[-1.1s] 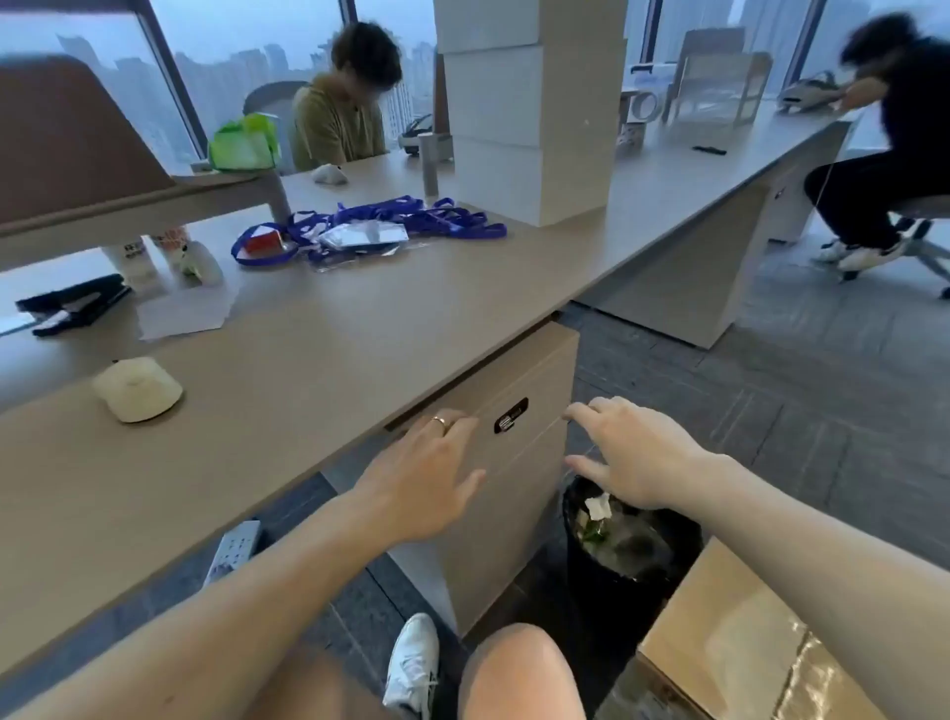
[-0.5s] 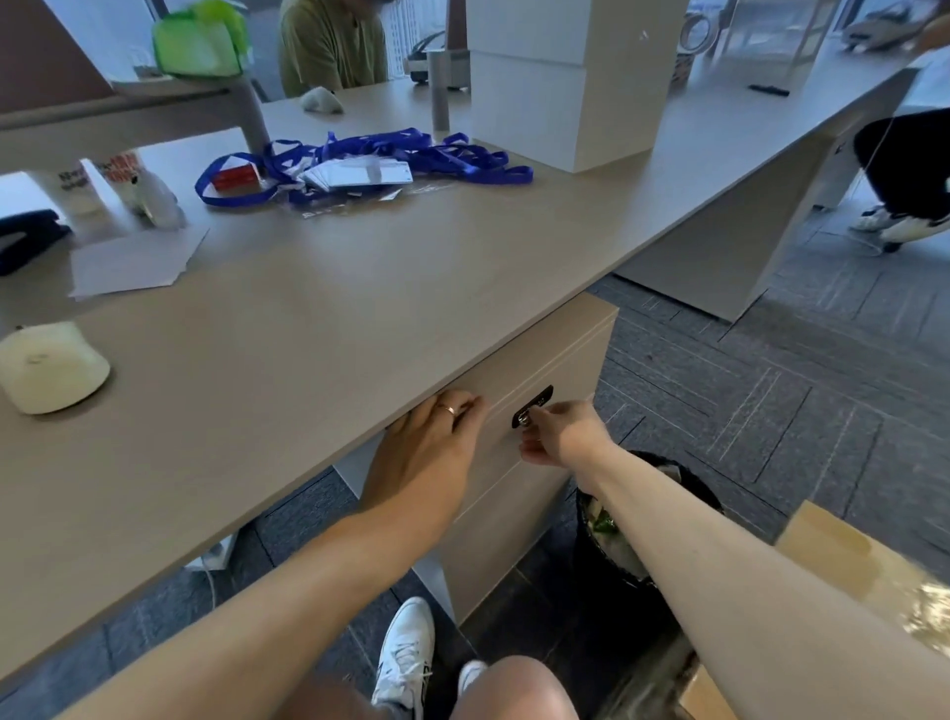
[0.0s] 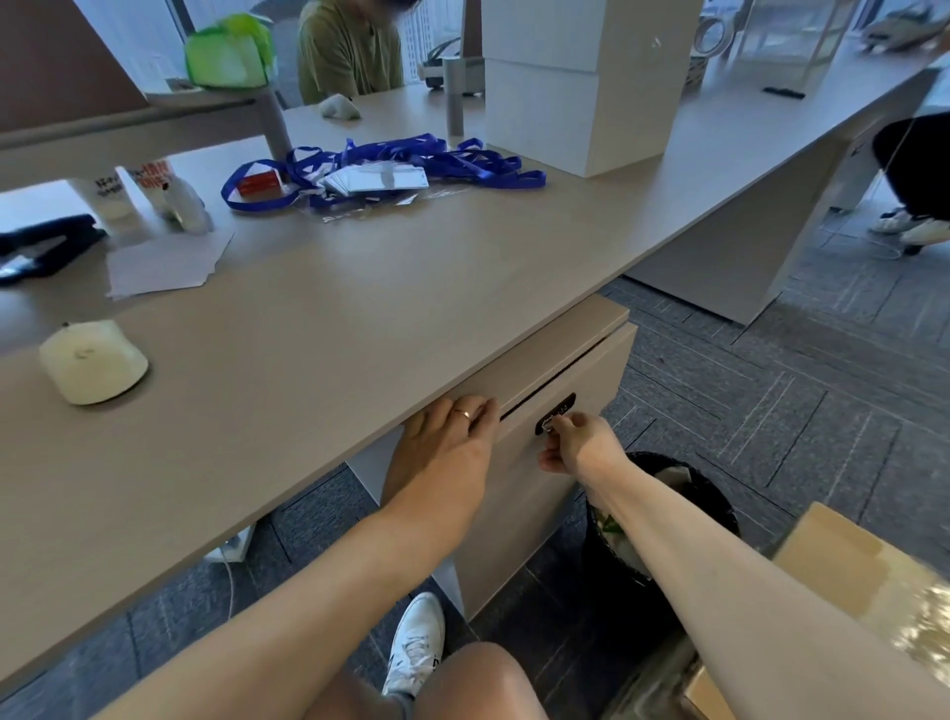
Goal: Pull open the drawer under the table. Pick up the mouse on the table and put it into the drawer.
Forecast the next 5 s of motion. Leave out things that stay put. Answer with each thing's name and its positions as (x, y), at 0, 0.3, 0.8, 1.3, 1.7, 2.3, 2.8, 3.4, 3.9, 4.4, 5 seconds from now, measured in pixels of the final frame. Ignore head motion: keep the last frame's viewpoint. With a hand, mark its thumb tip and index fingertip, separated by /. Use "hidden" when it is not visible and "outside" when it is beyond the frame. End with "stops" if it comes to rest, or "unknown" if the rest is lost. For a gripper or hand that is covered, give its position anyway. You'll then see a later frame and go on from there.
light wood top drawer with black lock: (552, 420) (569, 447) (618, 495) (621, 495) (593, 493) stops
cream wireless mouse: (93, 361) (93, 361) (93, 361) (93, 361) (93, 361) (93, 361) (93, 361) (93, 361) (42, 360) (282, 307) (670, 416)
left hand: (458, 466)/(497, 381) (471, 479)/(493, 390) (480, 489)/(493, 397) (487, 484)/(492, 398) (488, 476)/(495, 403) (351, 385)/(349, 309) outside outside outside (1, 511)/(11, 431) (524, 455)/(544, 400)
right hand: (556, 418)/(546, 433) (610, 458)/(597, 471) (710, 527)/(685, 546) (723, 538)/(699, 557) (757, 484)/(761, 497) (573, 413)/(575, 320) (118, 434)/(142, 354) (40, 399)/(115, 335) (48, 380)/(39, 316) (320, 327)/(316, 256) (657, 422)/(668, 342)

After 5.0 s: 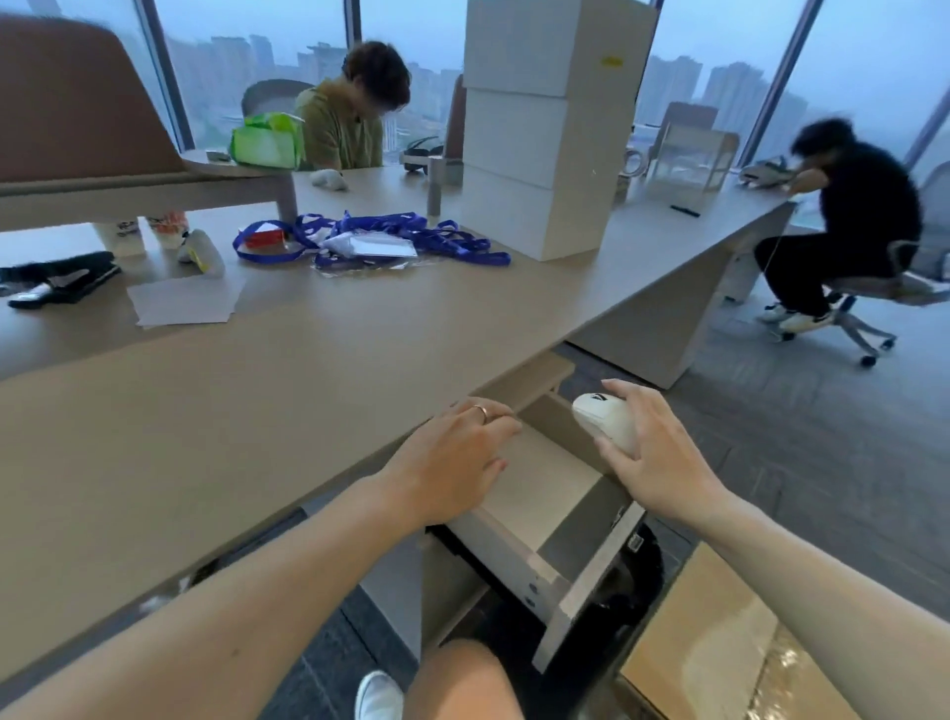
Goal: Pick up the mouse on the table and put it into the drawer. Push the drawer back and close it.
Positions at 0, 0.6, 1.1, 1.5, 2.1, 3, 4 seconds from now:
light wood top drawer with black lock: (557, 527) (557, 527) (557, 527) (557, 527) (557, 527) (549, 500) (512, 445)
cream wireless mouse: (607, 420) (551, 440) (534, 465) (529, 468) (516, 454) (516, 454) hidden
left hand: (505, 460)/(520, 421) (440, 482)/(485, 414) (448, 466)/(484, 409) (446, 467)/(485, 411) (440, 483)/(484, 413) (510, 474)/(482, 418) (454, 471)/(478, 407)
right hand: (598, 439)/(605, 383) (552, 472)/(561, 425) (557, 500)/(551, 458) (558, 507)/(541, 462) (620, 444)/(664, 406) (587, 467)/(598, 454) (503, 432)/(499, 416)

